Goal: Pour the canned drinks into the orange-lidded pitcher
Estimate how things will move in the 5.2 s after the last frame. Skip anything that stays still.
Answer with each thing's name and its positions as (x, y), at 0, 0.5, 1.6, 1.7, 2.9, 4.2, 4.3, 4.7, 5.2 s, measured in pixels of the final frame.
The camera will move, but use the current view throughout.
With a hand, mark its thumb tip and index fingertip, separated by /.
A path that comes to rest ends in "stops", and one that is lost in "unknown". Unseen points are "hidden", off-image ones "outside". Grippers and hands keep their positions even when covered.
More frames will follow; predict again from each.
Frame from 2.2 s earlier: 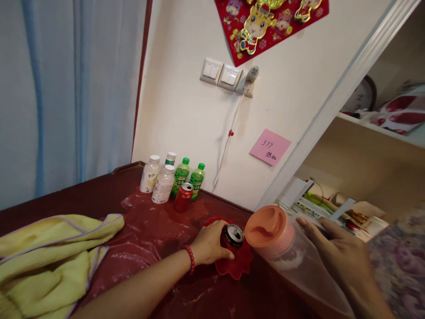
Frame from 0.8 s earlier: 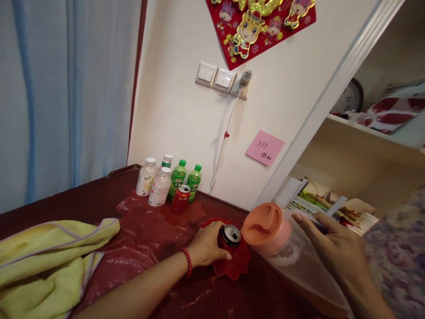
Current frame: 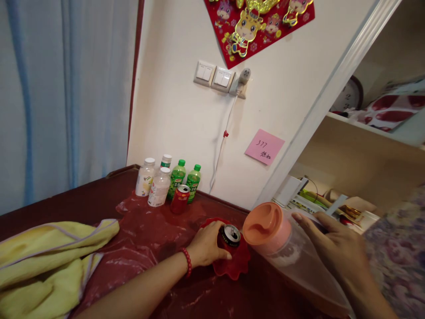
clear pitcher with orange lid: (297, 260) (297, 259) (297, 260) (297, 260) (287, 260) (289, 302) (282, 303) (265, 288) (300, 291)
red can with black top band: (228, 242) (229, 242) (229, 242) (229, 242) (228, 242) (226, 233) (225, 227) (248, 216) (287, 238)
left hand: (231, 260)/(228, 229) (231, 261)/(228, 229) (231, 261)/(228, 230) (231, 261)/(228, 230) (231, 260)/(229, 229) (231, 241)/(228, 222) (233, 234)/(229, 215) (257, 220)/(247, 204) (297, 250)/(285, 229)
right hand: (295, 216)/(312, 235) (295, 215)/(308, 231) (294, 216)/(310, 233) (294, 216)/(308, 232) (286, 219)/(304, 239) (355, 288)/(329, 298) (347, 290)/(321, 299) (327, 308)/(304, 313) outside/(325, 318)

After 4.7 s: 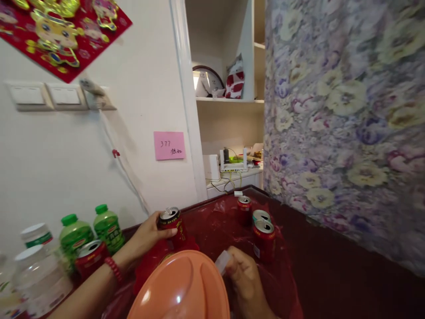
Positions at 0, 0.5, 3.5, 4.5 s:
clear pitcher with orange lid: (183, 298) (207, 270) hidden (206, 233)
red can with black top band: (173, 228) (220, 214) hidden hidden
red drink can: (95, 264) (95, 264) (97, 264) (167, 258)
left hand: (178, 227)/(172, 215) (228, 218)/(218, 207) (100, 262)/(94, 252) (168, 263)/(160, 239)
right hand: (225, 264)/(228, 277) (242, 251)/(239, 265) unknown

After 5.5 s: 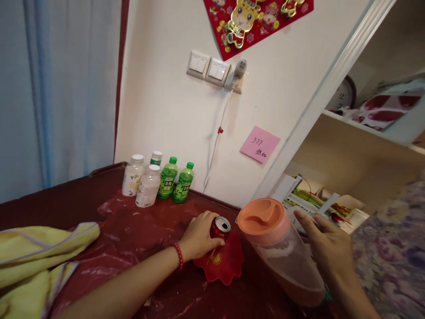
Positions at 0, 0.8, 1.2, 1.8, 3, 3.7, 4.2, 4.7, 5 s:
clear pitcher with orange lid: (280, 250) (276, 244) (274, 243) (275, 242) (277, 241) (278, 240) stops
right hand: (296, 212)/(299, 226) (282, 206)/(302, 228) (278, 204)/(296, 226) (277, 203)/(292, 222) (281, 202)/(299, 223) (280, 201)/(294, 219) (281, 201)/(297, 220) (283, 201)/(298, 218) (282, 201)/(300, 220)

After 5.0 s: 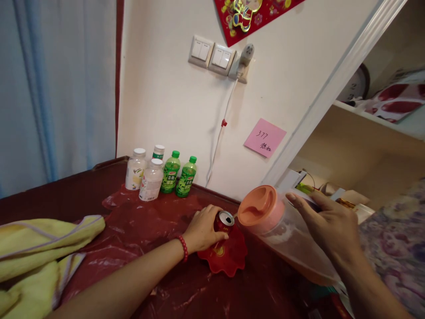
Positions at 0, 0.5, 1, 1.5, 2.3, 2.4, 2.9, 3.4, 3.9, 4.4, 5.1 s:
right hand: (289, 196)/(307, 215) (288, 196)/(306, 214) (285, 196)/(298, 211) (283, 196)/(298, 213) (283, 195)/(296, 212) (282, 196)/(296, 212) (283, 197)/(298, 212) (285, 196)/(304, 214) (285, 197)/(304, 215) (282, 197)/(298, 213) (277, 199)/(300, 218)

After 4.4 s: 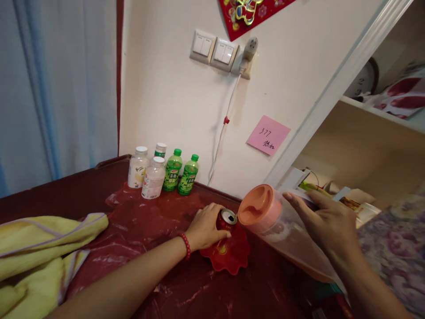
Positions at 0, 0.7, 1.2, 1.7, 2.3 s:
clear pitcher with orange lid: (286, 232) (284, 233) (284, 233) (282, 235) (295, 261)
right hand: (287, 195)/(303, 211) (282, 197)/(305, 217) (282, 197)/(306, 218) (287, 199)/(306, 219) (365, 247)/(340, 256)

